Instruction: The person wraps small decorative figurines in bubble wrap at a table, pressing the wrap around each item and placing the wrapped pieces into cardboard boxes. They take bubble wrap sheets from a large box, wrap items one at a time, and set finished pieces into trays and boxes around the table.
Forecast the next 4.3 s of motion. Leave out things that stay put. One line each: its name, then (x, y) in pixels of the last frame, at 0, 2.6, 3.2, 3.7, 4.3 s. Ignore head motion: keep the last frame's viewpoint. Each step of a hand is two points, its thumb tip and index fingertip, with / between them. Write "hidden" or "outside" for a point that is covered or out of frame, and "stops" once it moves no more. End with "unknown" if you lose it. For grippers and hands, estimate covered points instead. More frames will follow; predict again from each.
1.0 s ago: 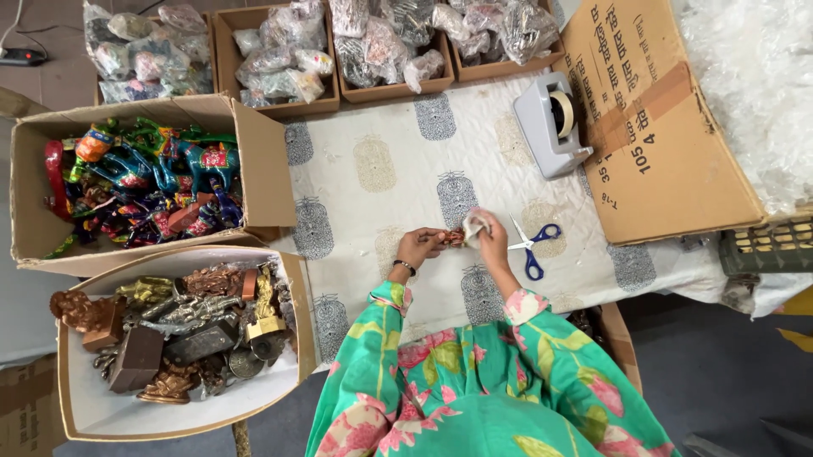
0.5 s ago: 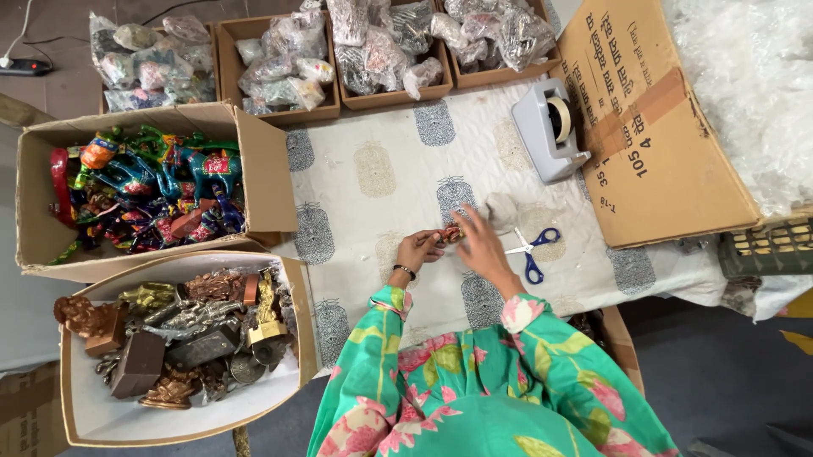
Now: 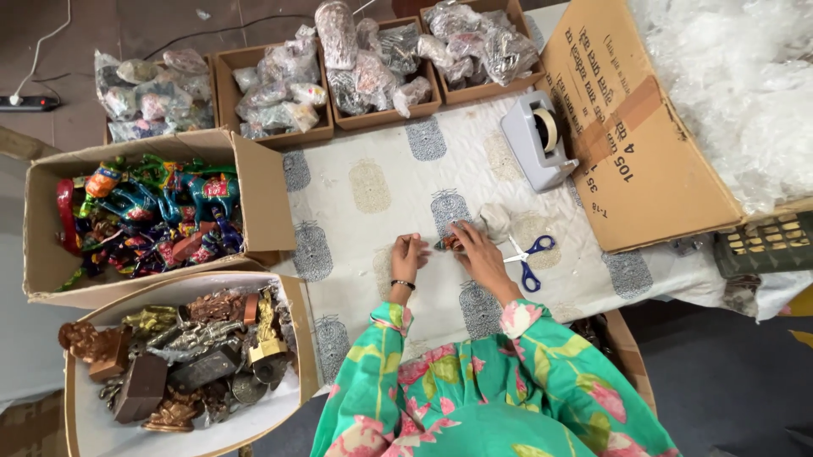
small white cloth: (494, 220) (494, 220) (494, 220) (511, 222) (516, 221)
right hand: (456, 253)/(454, 221) (452, 266)/(456, 222) (452, 266)/(460, 222) (466, 268)/(485, 228) (487, 256)/(497, 231)

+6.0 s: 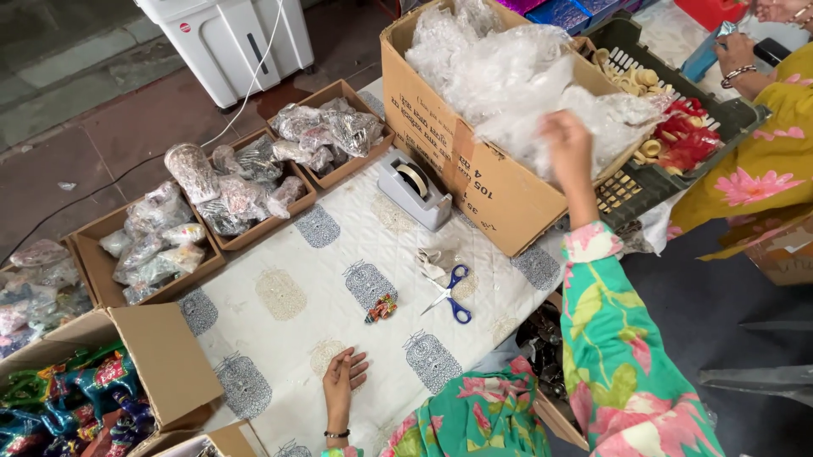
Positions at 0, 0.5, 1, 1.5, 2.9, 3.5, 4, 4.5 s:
small clear bubble wrap piece: hidden hidden (481, 99) (446, 170) (478, 237) hidden hidden hidden
left hand: (347, 356)/(353, 349) (345, 358)/(351, 351) (347, 358)/(353, 350) (352, 346)/(362, 339) (374, 354)/(372, 341) (364, 360)/(365, 351) (368, 357)/(370, 350) (362, 367)/(366, 360)
right hand: (548, 123)/(542, 123) (528, 162)/(522, 147) (454, 152)/(458, 129) (424, 248)/(418, 234) (495, 243)/(490, 236) (519, 169)/(512, 160) (503, 158)/(503, 154) (601, 83)/(586, 66)

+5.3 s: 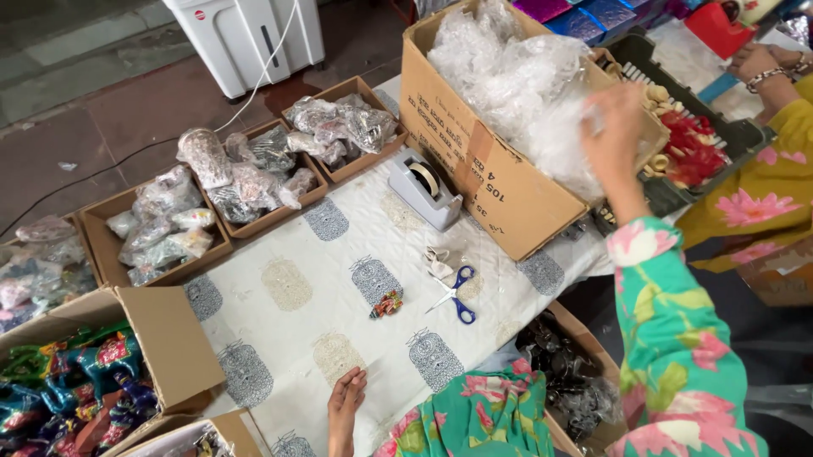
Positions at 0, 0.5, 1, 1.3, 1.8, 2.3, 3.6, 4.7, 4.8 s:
crumpled bubble wrap sheet: hidden hidden hidden (556, 66) (599, 64) (540, 151) (409, 306) (443, 305) (446, 304)
left hand: (354, 377)/(357, 370) (357, 383)/(360, 375) (355, 380)/(358, 373) (350, 376)/(353, 367) (326, 381)/(327, 371) (366, 346)/(369, 334) (381, 306)/(380, 298) (453, 353)/(428, 316) (458, 355)/(451, 335)
right hand: (589, 123)/(592, 108) (531, 188)/(527, 173) (549, 140)/(534, 130) (539, 98)/(541, 81) (652, 49)/(672, 46) (485, 210)/(489, 197) (442, 327)/(442, 303) (448, 305)/(443, 288) (453, 304)/(445, 289)

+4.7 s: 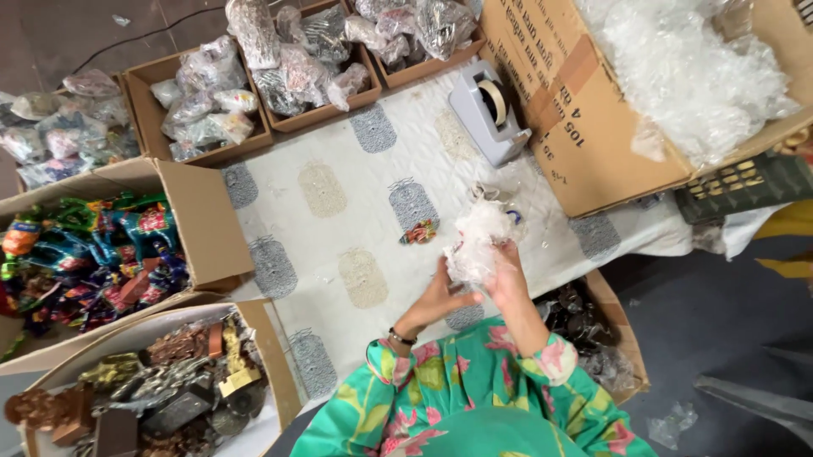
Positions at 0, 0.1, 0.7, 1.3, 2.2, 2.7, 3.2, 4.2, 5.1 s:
crumpled bubble wrap sheet: (479, 244) (482, 244) (503, 282) (484, 244) (588, 204) (629, 45) (632, 64) (516, 102) (673, 117)
left hand: (478, 295)/(460, 251) (481, 297)/(479, 275) (442, 264)/(447, 261) (476, 273)/(480, 262) (529, 247)/(500, 209) (431, 242)/(428, 233) (473, 221)/(469, 214) (496, 61)/(506, 57) (653, 61)/(648, 57)
right hand: (485, 244)/(484, 226) (491, 245)/(485, 228) (506, 280)/(491, 253) (487, 258)/(498, 243) (602, 220)/(615, 195) (656, 90)/(636, 61) (635, 110)/(636, 98) (648, 106)/(637, 84) (659, 107)/(652, 84)

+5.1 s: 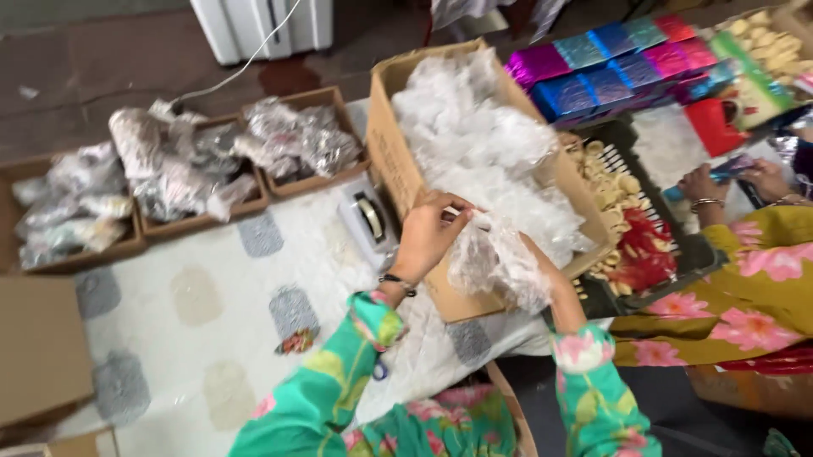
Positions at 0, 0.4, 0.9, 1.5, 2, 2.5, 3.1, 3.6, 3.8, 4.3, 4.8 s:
long bubble wrap strip: hidden hidden hidden hidden (527, 145) (481, 154) (472, 179) (459, 185) (463, 192) (474, 225) (351, 271)
left hand: (470, 216)/(468, 211) (464, 208)/(472, 204) (470, 213)/(474, 216) (469, 216)/(473, 221) (472, 212)/(475, 215) (455, 168)/(466, 148) (447, 215)/(473, 191) (433, 205)/(443, 188) (434, 255)/(456, 237) (452, 280)/(474, 262) (263, 286)/(261, 279)
right hand: (488, 248)/(481, 229) (486, 259)/(487, 239) (492, 239)/(483, 226) (503, 130)/(506, 117) (558, 129)/(563, 123) (479, 168)/(501, 120) (480, 192)/(493, 136) (480, 193)/(497, 145) (482, 194)/(496, 148) (495, 199)/(486, 157) (486, 197)/(495, 160)

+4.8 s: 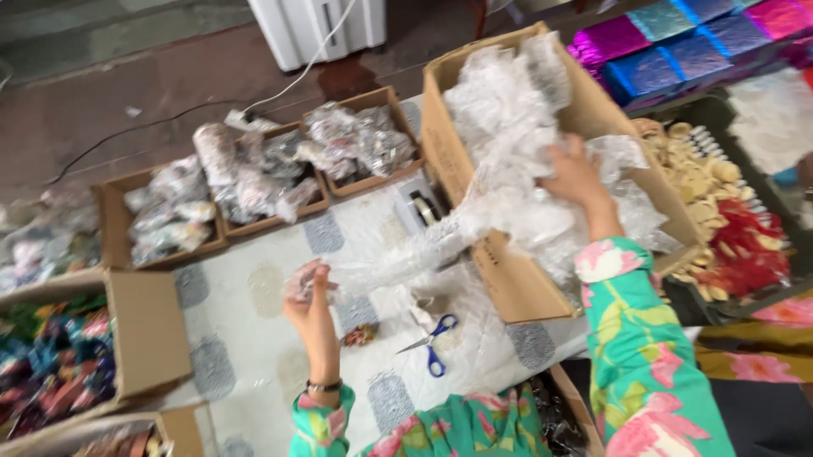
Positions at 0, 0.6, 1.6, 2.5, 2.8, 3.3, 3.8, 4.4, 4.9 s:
long bubble wrap strip: (400, 258) (362, 322) (364, 320) (382, 318) (381, 310) (380, 308) (393, 319) (398, 332) (411, 314)
left hand: (321, 269)/(320, 264) (317, 290)/(317, 287) (314, 311)/(314, 307) (338, 303)/(341, 298) (341, 300)/(345, 295) (377, 317)/(359, 308) (346, 319)/(345, 319) (339, 323)/(336, 306) (326, 316)/(327, 309)
right hand: (536, 185)/(546, 147) (432, 335)/(426, 282) (416, 299)/(419, 283) (514, 220)/(506, 203) (403, 316)/(397, 271) (398, 296)/(394, 291) (416, 285)/(406, 280) (395, 313)/(390, 301) (428, 285)/(416, 279)

